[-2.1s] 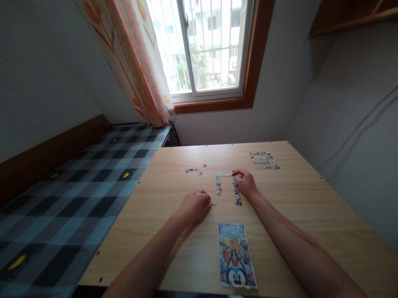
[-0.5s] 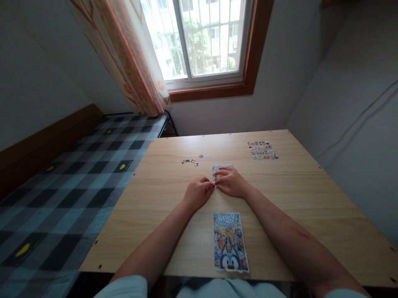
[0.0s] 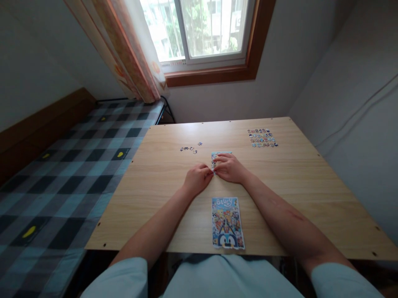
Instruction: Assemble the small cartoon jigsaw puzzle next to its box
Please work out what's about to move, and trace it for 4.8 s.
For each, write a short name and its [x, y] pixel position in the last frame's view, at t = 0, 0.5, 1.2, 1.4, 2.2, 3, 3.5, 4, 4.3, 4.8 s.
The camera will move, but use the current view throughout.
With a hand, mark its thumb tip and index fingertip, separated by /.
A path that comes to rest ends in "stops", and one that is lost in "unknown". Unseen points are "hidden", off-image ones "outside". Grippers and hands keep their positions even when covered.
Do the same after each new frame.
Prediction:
small jigsaw piece: [200, 144] [200, 144] [200, 144] [200, 144] hidden [206, 147] [206, 167] [209, 171] [210, 171] [213, 176]
left hand: [213, 174]/[213, 175] [211, 175]/[213, 171] [207, 172]/[210, 172] [205, 171]/[208, 170] [200, 150]/[201, 144] [205, 149]/[207, 148] [207, 167]/[206, 165] [210, 171]/[210, 169] [212, 172]/[212, 170] [211, 173]/[214, 172]
right hand: [217, 172]/[214, 172] [220, 162]/[216, 163] [228, 152]/[225, 153] [228, 152]/[225, 153] [229, 151]/[226, 152] [239, 147]/[236, 147] [227, 158]/[225, 158] [212, 175]/[210, 175] [213, 175]/[209, 176] [215, 178]/[213, 182]

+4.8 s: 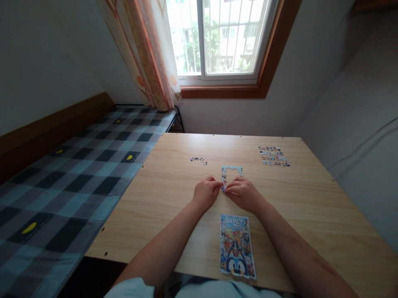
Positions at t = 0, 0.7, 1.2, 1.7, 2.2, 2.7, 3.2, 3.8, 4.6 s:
small jigsaw piece: [192, 160] [192, 160] [192, 160] [192, 160] [191, 158] [191, 176] [214, 198] [216, 198] [223, 195]
left hand: [221, 186]/[224, 185] [221, 187]/[224, 187] [218, 183]/[221, 181] [210, 178]/[213, 176] [190, 162]/[190, 158] [190, 176]/[190, 176] [212, 199]/[211, 199] [213, 198]/[214, 198] [222, 195]/[223, 194]
right hand: [226, 193]/[224, 196] [225, 193]/[223, 196] [233, 180]/[231, 182] [245, 170]/[243, 170] [246, 169]/[243, 168] [246, 169]/[243, 169] [246, 169]/[243, 169] [231, 188]/[225, 191] [230, 191]/[223, 194]

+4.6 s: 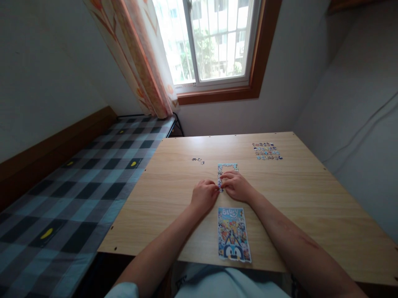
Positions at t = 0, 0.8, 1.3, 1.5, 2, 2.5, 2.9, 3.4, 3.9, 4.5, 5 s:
small jigsaw piece: [202, 162] [202, 162] [202, 162] [202, 162] [202, 162] [202, 162] [202, 162] [202, 162] [202, 163] [203, 172] [202, 177]
left hand: [219, 191]/[220, 190] [218, 188]/[219, 189] [221, 187]/[217, 184] [221, 187]/[217, 185] [218, 184]/[216, 179] [219, 185]/[216, 179] [218, 183]/[217, 178] [212, 177]/[209, 168] [201, 169]/[201, 164] [200, 172]/[203, 171] [200, 177]/[203, 177]
right hand: [226, 187]/[220, 189] [227, 188]/[221, 190] [227, 188]/[221, 190] [226, 187]/[221, 190] [247, 169]/[241, 167] [244, 169]/[239, 167] [242, 169]/[237, 168] [243, 169]/[238, 167] [242, 170]/[237, 171] [237, 177]/[231, 179] [236, 179]/[231, 181]

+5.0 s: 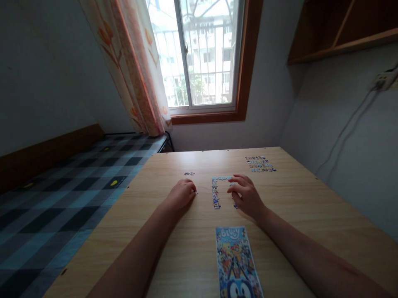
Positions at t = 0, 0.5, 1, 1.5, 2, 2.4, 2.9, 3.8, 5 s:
small jigsaw piece: [196, 193] [209, 186] [219, 195] [220, 197] [221, 207] stops
left hand: [194, 193]/[197, 194] [210, 189]/[210, 185] [224, 197]/[217, 195] [215, 192]/[216, 195] [218, 204]/[218, 191] [218, 205]/[219, 191] [218, 205]/[219, 192] [219, 205]/[219, 191] [215, 199]/[216, 187]
right hand: [234, 192]/[229, 195] [230, 193]/[224, 196] [223, 199]/[221, 200] [224, 199]/[223, 201] [224, 208]/[223, 212] [224, 208]/[222, 212] [223, 208]/[222, 212] [223, 208]/[221, 212] [232, 189]/[229, 190]

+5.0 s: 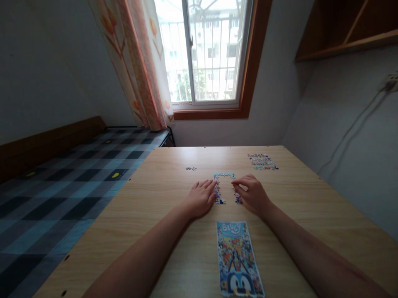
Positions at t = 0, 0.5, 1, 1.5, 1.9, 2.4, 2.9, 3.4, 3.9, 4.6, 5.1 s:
small jigsaw piece: [188, 169] [188, 169] [191, 173] [194, 178] [197, 182] [222, 190] [225, 189] [227, 200] stops
left hand: [216, 194]/[217, 182] [192, 178]/[189, 169] [187, 181]/[187, 181] [178, 186]/[177, 188] [198, 184]/[195, 186] [224, 187]/[219, 191] [224, 187]/[221, 192] [219, 198]/[218, 183] [219, 198]/[216, 183] [197, 180]/[192, 173] [195, 172]/[194, 167]
right hand: [234, 185]/[230, 185] [242, 176]/[239, 175] [242, 177]/[238, 176] [238, 181]/[235, 179] [235, 183]/[232, 184] [225, 196]/[222, 196] [228, 192]/[225, 192] [231, 201]/[227, 205] [230, 202]/[227, 207] [245, 176]/[241, 176] [245, 175]/[241, 175]

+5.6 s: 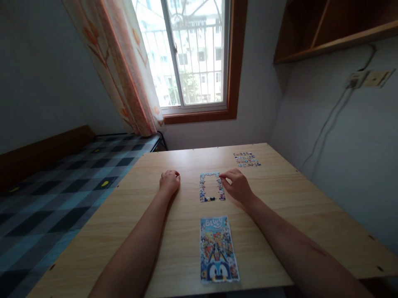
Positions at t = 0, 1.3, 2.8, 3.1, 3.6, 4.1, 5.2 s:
small jigsaw piece: [177, 175] [211, 180] [216, 200] [216, 200] [216, 200] [219, 199] [220, 198]
left hand: [179, 176]/[179, 176] [213, 180]/[211, 177] [213, 197]/[212, 178] [213, 197]/[212, 179] [213, 196]/[213, 179] [218, 196]/[215, 180] [219, 197]/[216, 179]
right hand: [222, 178]/[218, 179] [215, 184]/[214, 182] [221, 200]/[218, 203] [221, 200]/[218, 203] [222, 199]/[218, 202] [225, 196]/[224, 197] [225, 197]/[223, 198]

